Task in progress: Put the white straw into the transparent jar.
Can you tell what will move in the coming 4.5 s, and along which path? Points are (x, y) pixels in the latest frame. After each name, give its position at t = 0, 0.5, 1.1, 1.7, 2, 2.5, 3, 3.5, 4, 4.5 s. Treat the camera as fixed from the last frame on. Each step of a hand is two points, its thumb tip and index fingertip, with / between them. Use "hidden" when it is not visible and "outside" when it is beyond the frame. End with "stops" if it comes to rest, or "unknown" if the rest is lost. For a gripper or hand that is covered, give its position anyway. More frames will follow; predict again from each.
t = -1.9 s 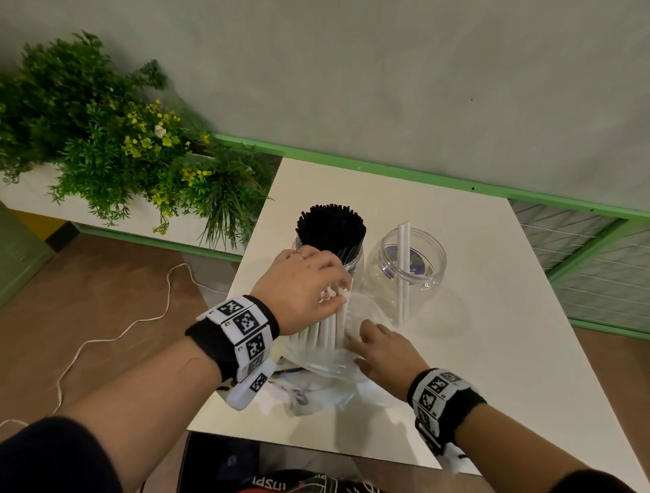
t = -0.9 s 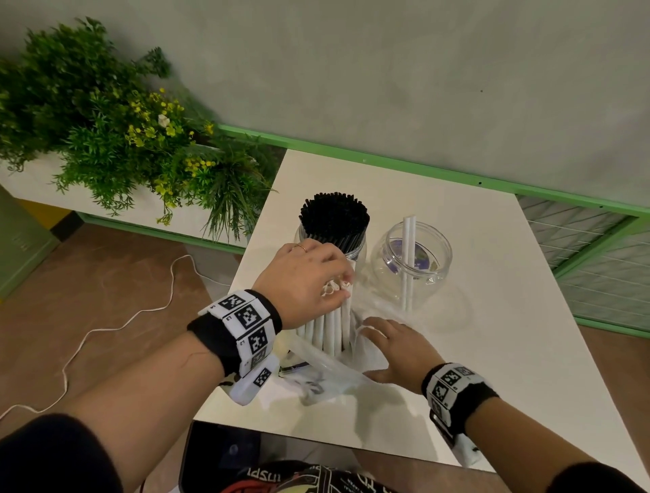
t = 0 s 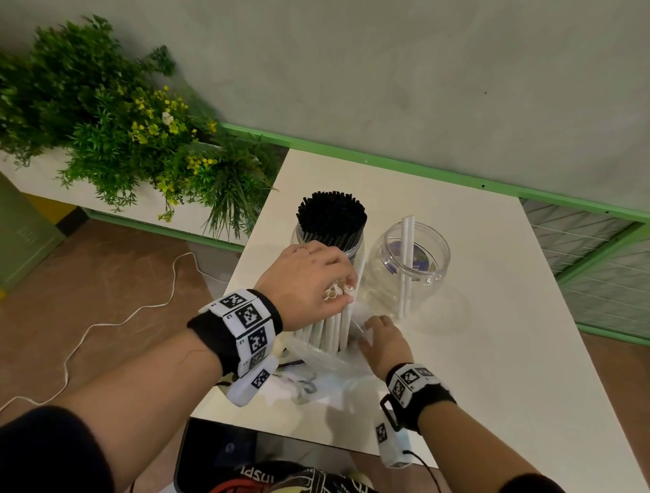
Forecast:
clear plastic bag: (327, 364) (330, 361) (354, 344) stops
bunch of white straws: hidden hidden hidden (353, 306) hidden (475, 167) (420, 224) (407, 231) stops
left hand: (352, 295)/(352, 287) (352, 298)/(349, 288) (338, 300)/(340, 254) (339, 300)/(338, 271) (341, 293)/(336, 270) (340, 294)/(336, 271) (338, 293)/(333, 269) (338, 292)/(333, 270) (342, 298)/(339, 271) (336, 288)/(340, 269)
right hand: (357, 337)/(365, 327) (367, 334)/(372, 300) (340, 310)/(342, 287) (354, 293)/(359, 279) (435, 209)/(457, 176) (438, 189)/(454, 171) (408, 222)/(409, 207) (412, 223)/(416, 199) (330, 302)/(347, 246) (335, 299)/(341, 275)

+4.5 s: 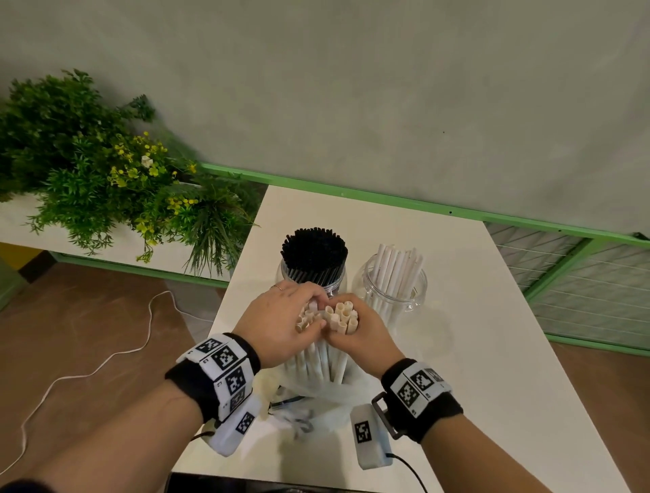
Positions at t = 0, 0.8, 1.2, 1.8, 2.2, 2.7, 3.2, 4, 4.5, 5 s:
bunch of white straws: (341, 337) (389, 285) (439, 221) (389, 279) (382, 281) (380, 279) (387, 271) (391, 274) (391, 274) hidden
left hand: (323, 322)/(326, 303) (325, 316)/(326, 313) (325, 314)/(325, 312) (327, 312)/(325, 309) (327, 310)/(326, 309) (326, 311)/(324, 309) (326, 311)/(325, 309) (327, 313)/(326, 312) (326, 333)/(317, 280) (314, 317)/(314, 300)
right hand: (323, 333)/(327, 309) (410, 245)/(423, 211) (470, 179)/(488, 147) (389, 256)/(396, 239) (397, 260)/(386, 241) (370, 255)/(382, 226) (391, 243)/(399, 237) (389, 241)/(404, 222) (321, 342)/(325, 290) (311, 331)/(314, 311)

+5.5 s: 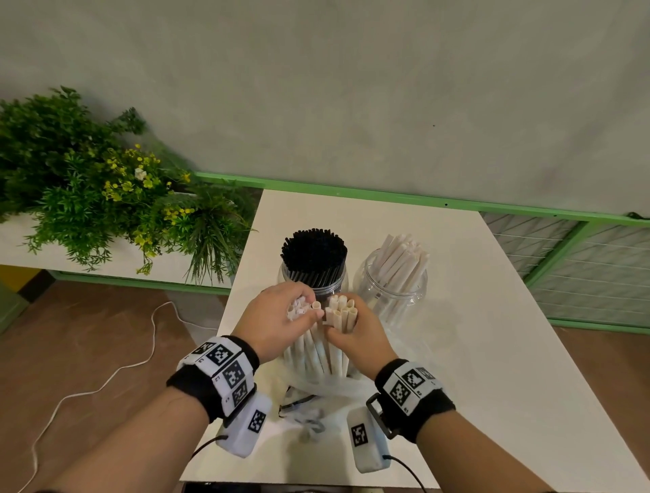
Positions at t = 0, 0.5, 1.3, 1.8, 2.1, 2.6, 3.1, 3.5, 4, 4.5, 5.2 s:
bunch of white straws: (306, 346) (304, 344) (306, 343) (306, 343) (306, 339) (309, 340) (310, 338) (310, 338) (311, 337) (311, 333) (309, 338)
bunch of white straws: (340, 333) (344, 339) (438, 229) (435, 243) (420, 252) (398, 266) (390, 270) hidden hidden hidden hidden
left hand: (320, 311)/(314, 308) (319, 306)/(316, 307) (321, 305)/(317, 306) (321, 304)/(318, 303) (322, 301)/(318, 302) (323, 301)/(318, 302) (323, 300)/(318, 301) (323, 299)/(319, 300) (324, 298)/(321, 298) (335, 306)/(326, 285) (315, 325)/(315, 294)
right hand: (322, 326)/(327, 302) (340, 309)/(335, 281) (470, 177)/(487, 148) (469, 212)/(481, 188) (441, 228)/(448, 206) (403, 263)/(411, 237) (397, 253)/(399, 226) (370, 249)/(377, 241) (381, 235)/(379, 226) (373, 247)/(369, 230) (309, 335)/(308, 308)

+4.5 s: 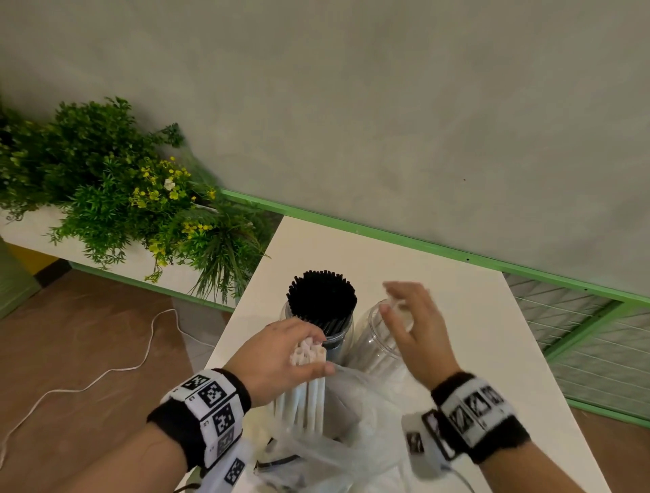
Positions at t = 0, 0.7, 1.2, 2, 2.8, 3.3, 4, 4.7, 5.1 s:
bunch of white straws: (303, 392) (300, 396) (291, 404) (296, 402) stops
bunch of white straws: hidden hidden (334, 402) (435, 316) (405, 343) (394, 339) (394, 339) hidden hidden
left hand: (334, 368)/(328, 338) (309, 382)/(314, 347) (309, 374)/(311, 367) (312, 369)/(316, 359) (317, 366)/(319, 358) stops
right hand: (384, 306)/(383, 286) (301, 391)/(304, 361) (321, 374)/(336, 336) (463, 273)/(497, 247) (409, 317)/(435, 284) (399, 318)/(394, 294) (404, 314)/(438, 288) (397, 305)/(416, 289) (385, 310)/(399, 267)

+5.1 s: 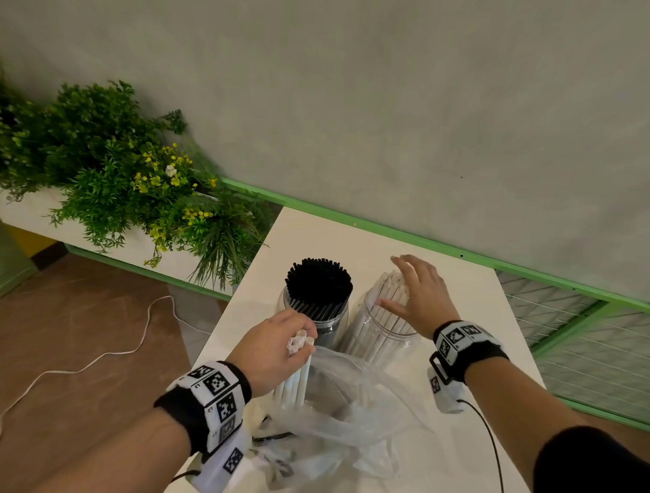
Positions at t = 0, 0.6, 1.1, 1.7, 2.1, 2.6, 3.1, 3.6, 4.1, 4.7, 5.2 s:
bunch of white straws: (295, 378) (295, 376) (296, 377) (290, 363) (290, 368) (277, 377) (285, 376) stops
bunch of white straws: hidden hidden hidden hidden hidden (315, 366) (427, 281) (415, 289) (398, 310) (392, 313) hidden
left hand: (313, 346)/(316, 340) (315, 343)/(319, 338) (314, 345)/(318, 339) (306, 360)/(299, 310) (291, 363)/(296, 333) (293, 361)/(297, 346) (299, 354)/(301, 343) (298, 352)/(303, 338) stops
right hand: (379, 298)/(394, 258) (383, 280)/(383, 271) (386, 279)/(378, 273) (334, 341)/(337, 304) (292, 362)/(302, 322) (301, 360)/(305, 334) (457, 245)/(500, 215) (440, 260)/(470, 235) (402, 280)/(416, 266) (400, 315)/(429, 268) (393, 301)/(409, 261)

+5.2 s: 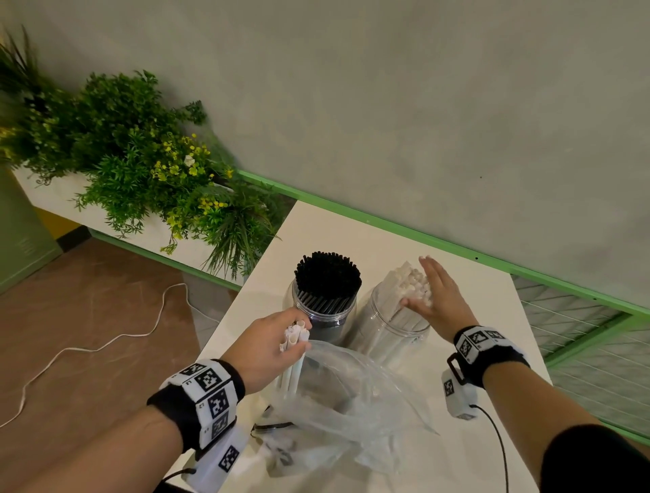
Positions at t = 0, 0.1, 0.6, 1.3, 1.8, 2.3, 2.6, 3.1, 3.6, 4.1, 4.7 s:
bunch of white straws: (291, 364) (292, 363) (292, 360) (292, 363) (292, 362) (290, 362) (290, 361) (290, 362) (283, 352) (294, 349) (323, 357)
left hand: (308, 342)/(311, 330) (309, 342)/(312, 329) (310, 339)/(313, 326) (309, 341)/(312, 328) (309, 340)/(313, 327) (309, 340)/(311, 326) (309, 340)/(312, 326) (309, 339)/(311, 324) (284, 368)/(290, 326) (276, 356)/(283, 339) (270, 373)/(275, 350)
right hand: (401, 299)/(421, 259) (399, 297)/(413, 266) (422, 278)/(425, 260) (401, 282)/(405, 258) (379, 284)/(393, 263) (394, 271)/(400, 256) (387, 276)/(391, 269) (384, 281)/(388, 265) (293, 365)/(304, 316) (265, 369)/(282, 342) (314, 337)/(326, 325)

